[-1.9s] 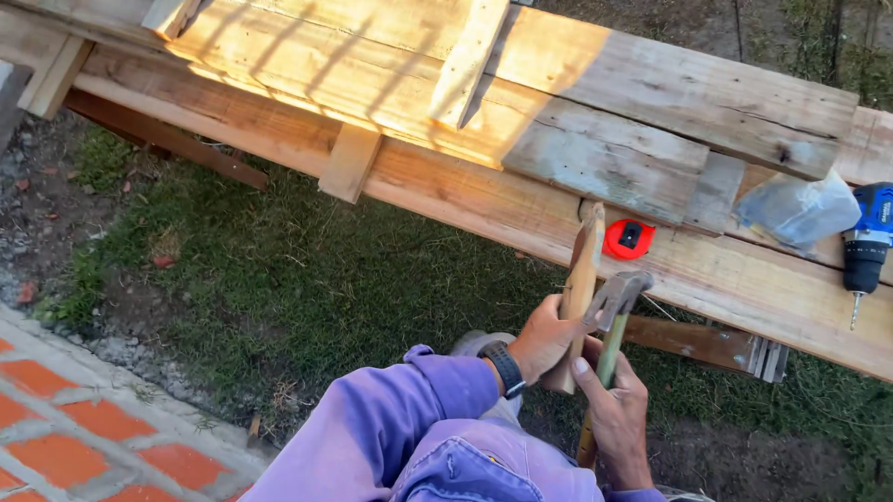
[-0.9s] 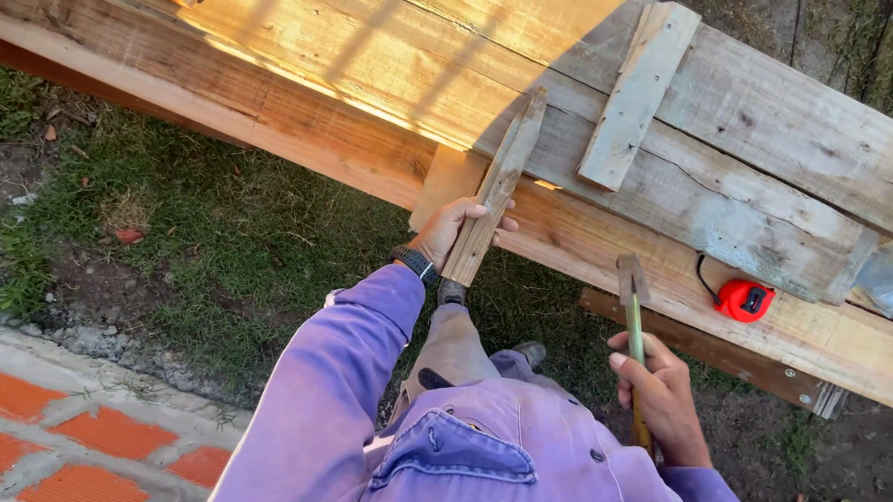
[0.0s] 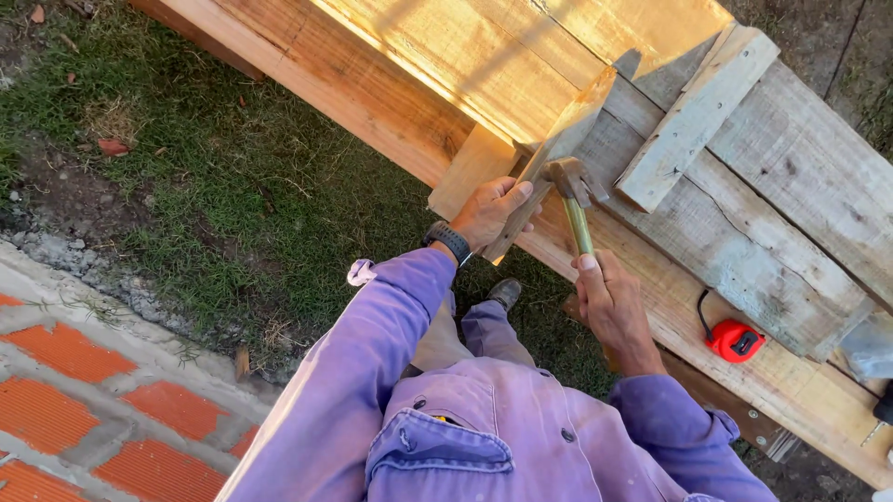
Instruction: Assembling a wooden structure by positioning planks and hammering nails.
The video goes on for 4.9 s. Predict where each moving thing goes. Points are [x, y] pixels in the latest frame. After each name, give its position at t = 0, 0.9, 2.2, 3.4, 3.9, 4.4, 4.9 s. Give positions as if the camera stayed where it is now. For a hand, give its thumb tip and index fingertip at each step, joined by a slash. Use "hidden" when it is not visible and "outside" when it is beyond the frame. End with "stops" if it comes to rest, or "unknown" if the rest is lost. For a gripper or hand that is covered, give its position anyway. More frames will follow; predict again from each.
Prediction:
claw hammer with yellow-green handle: [582, 244] [585, 267] [635, 268] [608, 241] [619, 255] [598, 228] [527, 189]
short pointed wooden stake: [550, 162] [549, 289] [540, 215] [533, 222] [517, 211] outside outside
left hand: [533, 182]/[534, 195] [513, 289]/[515, 280] [512, 265]/[512, 282] [512, 269]/[508, 294] [482, 263]/[497, 265] [386, 105]/[369, 71] outside
right hand: [584, 256]/[572, 271] [559, 296]/[570, 286] [622, 273]/[614, 297] [615, 246]/[597, 269] [623, 263]/[602, 283] [592, 235]/[587, 260] [521, 189]/[505, 211]

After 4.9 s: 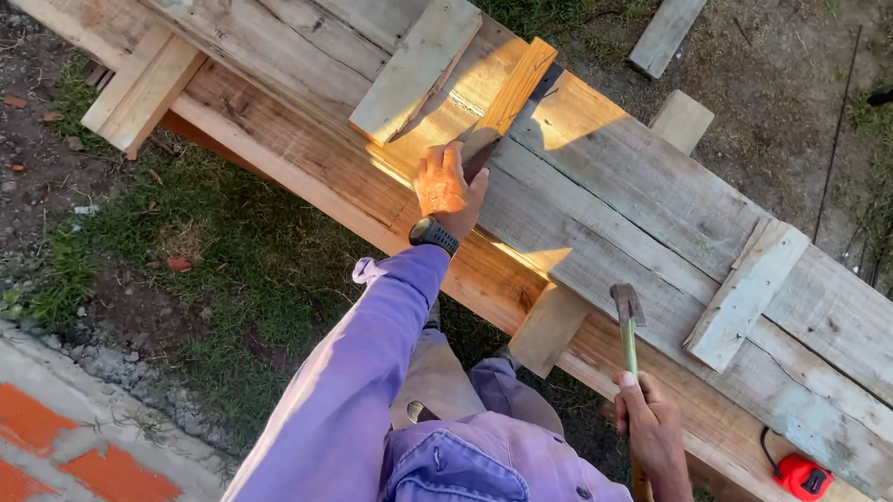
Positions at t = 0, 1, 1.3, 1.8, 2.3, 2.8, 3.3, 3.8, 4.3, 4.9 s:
claw hammer with yellow-green handle: [631, 370] [663, 342] [658, 342] [621, 344] [611, 341] [617, 352] [620, 349] [630, 348] [647, 252] [641, 124]
short pointed wooden stake: [505, 106] [502, 121] [502, 121] [502, 121] [506, 105] [517, 104] [520, 111] [518, 110] [519, 111] [528, 101]
left hand: [484, 173]/[461, 149] [338, 156]/[372, 171] [340, 160]/[368, 176] [366, 142]/[377, 146] [489, 176]/[467, 112] [500, 158]/[497, 102] [505, 163]/[499, 110] [502, 161]/[498, 109] [503, 161]/[500, 109] [518, 145]/[523, 101]
right hand: [628, 372]/[608, 385] [659, 345]/[641, 352] [651, 336]/[639, 352] [602, 344]/[613, 353] [588, 341]/[596, 343] [594, 351]/[604, 350] [604, 356]/[593, 355] [611, 362]/[602, 362] [633, 289]/[625, 279] [626, 164]/[635, 169]

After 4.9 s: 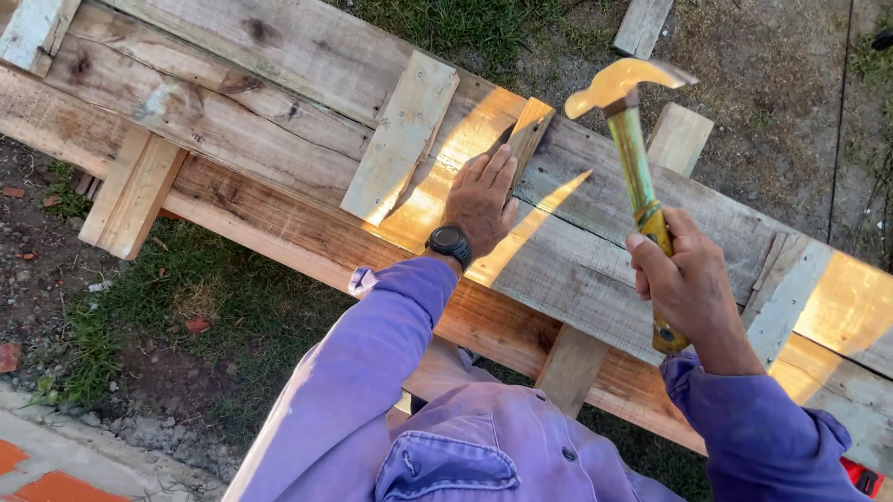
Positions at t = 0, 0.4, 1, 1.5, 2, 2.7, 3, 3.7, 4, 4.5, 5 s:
claw hammer with yellow-green handle: [643, 198] [606, 186] [607, 191] [632, 143] [747, 65] [636, 152] [728, 58] [786, 146] [596, 199] [630, 172] [585, 266]
right hand: [633, 241]/[644, 244] [600, 218]/[612, 208] [606, 219]/[616, 215] [615, 191]/[628, 190] [689, 116]/[697, 109] [614, 193]/[631, 192] [692, 120]/[702, 93] [844, 61]/[799, 119] [590, 227]/[597, 219] [605, 212]/[611, 195] [584, 299]/[580, 306]

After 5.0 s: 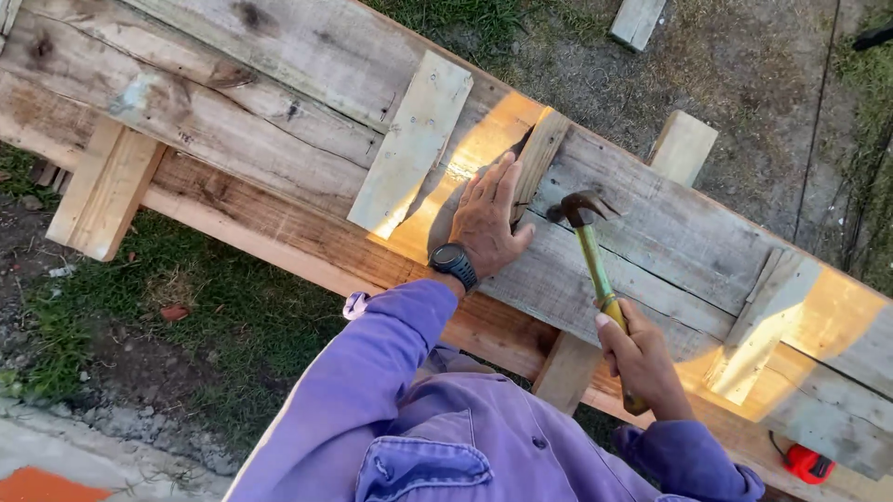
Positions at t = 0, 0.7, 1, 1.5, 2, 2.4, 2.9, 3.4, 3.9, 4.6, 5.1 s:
claw hammer with yellow-green handle: [601, 286] [618, 274] [629, 240] [635, 207] [598, 157] [615, 173] [598, 142] [544, 190] [555, 230] [583, 203] [631, 163]
short pointed wooden stake: [532, 165] [527, 175] [525, 176] [526, 169] [520, 165] [531, 171] [520, 166] [522, 168] [522, 173] [514, 171] [518, 177]
left hand: [526, 227]/[520, 161] [506, 250]/[495, 200] [510, 249]/[494, 200] [501, 236]/[494, 198] [503, 230]/[491, 195] [496, 237]/[491, 196] [504, 233]/[491, 195] [514, 241]/[493, 197] [515, 243]/[493, 197] [505, 244]/[485, 195] [504, 245]/[484, 194]
right hand: [600, 319]/[595, 325] [664, 320]/[614, 291] [621, 256]/[636, 231] [715, 131]/[668, 170] [588, 134]/[602, 143] [665, 77]/[662, 103] [650, 131]/[659, 97] [527, 299]/[559, 235] [568, 257]/[609, 243] [681, 208]/[665, 230] [724, 138]/[741, 131]

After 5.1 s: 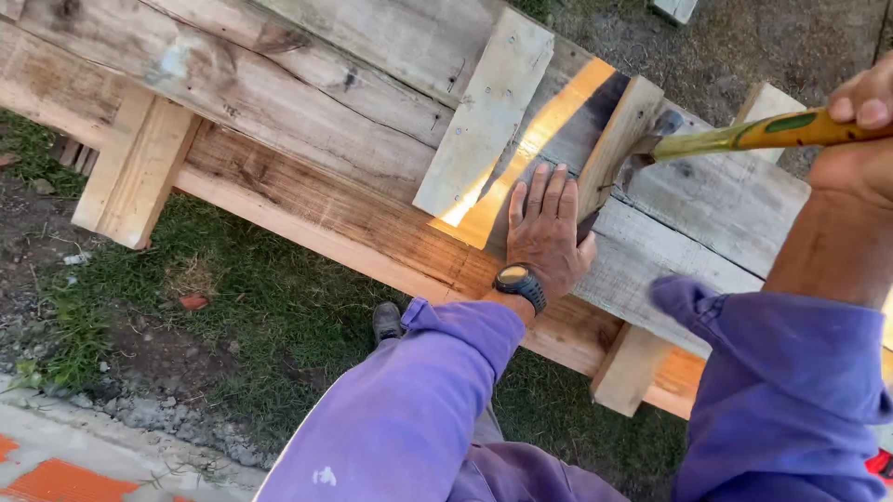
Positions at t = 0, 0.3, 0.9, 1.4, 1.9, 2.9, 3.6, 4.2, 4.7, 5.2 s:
claw hammer with yellow-green handle: [739, 137] [756, 157] [752, 167] [809, 92] [876, 224] [689, 330] [728, 294] [750, 249] [718, 272] [773, 265]
short pointed wooden stake: [613, 153] [609, 148] [614, 152] [621, 161] [623, 187] [635, 144] [633, 138] [637, 142] [636, 138] [628, 157]
left hand: [584, 231]/[566, 174] [587, 231]/[570, 177] [591, 233]/[574, 179] [612, 235]/[578, 175] [670, 285]/[658, 281] [626, 144]/[630, 134] [623, 144]/[624, 135] [632, 146]/[635, 139] [621, 156]/[627, 137] [605, 223]/[579, 172]
right hand: [873, 103]/outside outside [861, 130]/[883, 128] outside outside [678, 399]/[681, 386] [737, 347]/[707, 342] [763, 303]/[719, 307] [728, 308]/[693, 315] [791, 318]/[736, 314]

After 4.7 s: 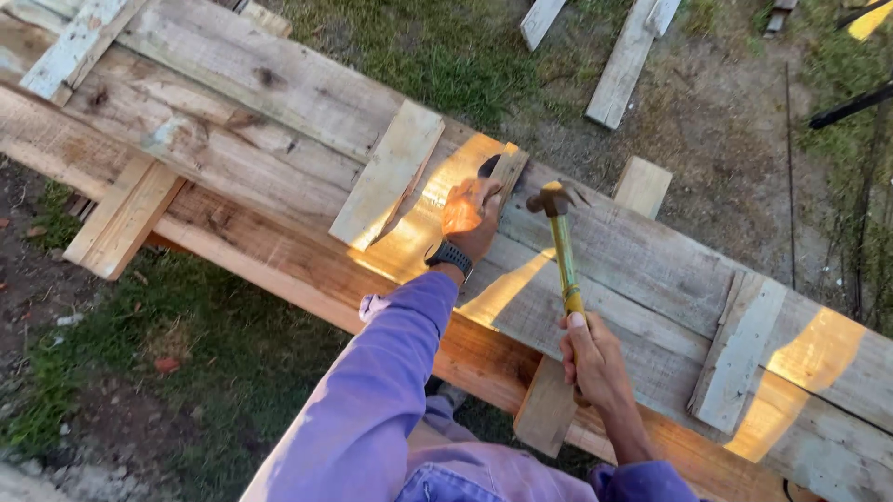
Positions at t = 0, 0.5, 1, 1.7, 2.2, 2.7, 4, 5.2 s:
claw hammer with yellow-green handle: [569, 286] [592, 269] [566, 239] [671, 192] [555, 221] [533, 257] [545, 275] [597, 311]
short pointed wooden stake: [501, 184] [494, 197] [491, 196] [494, 195] [493, 195] [490, 193] [493, 195] [489, 207]
left hand: [494, 199]/[500, 186] [489, 254]/[460, 210] [488, 253]/[460, 209] [488, 254]/[460, 208] [491, 253]/[460, 208] [486, 256]/[458, 209] [489, 254]/[458, 208] [481, 257]/[461, 216]
right hand: [575, 314]/[559, 328] [605, 310]/[576, 315] [573, 277]/[556, 290] [667, 253]/[621, 254] [563, 263]/[547, 275] [534, 289]/[527, 311] [543, 301]/[533, 331] outside

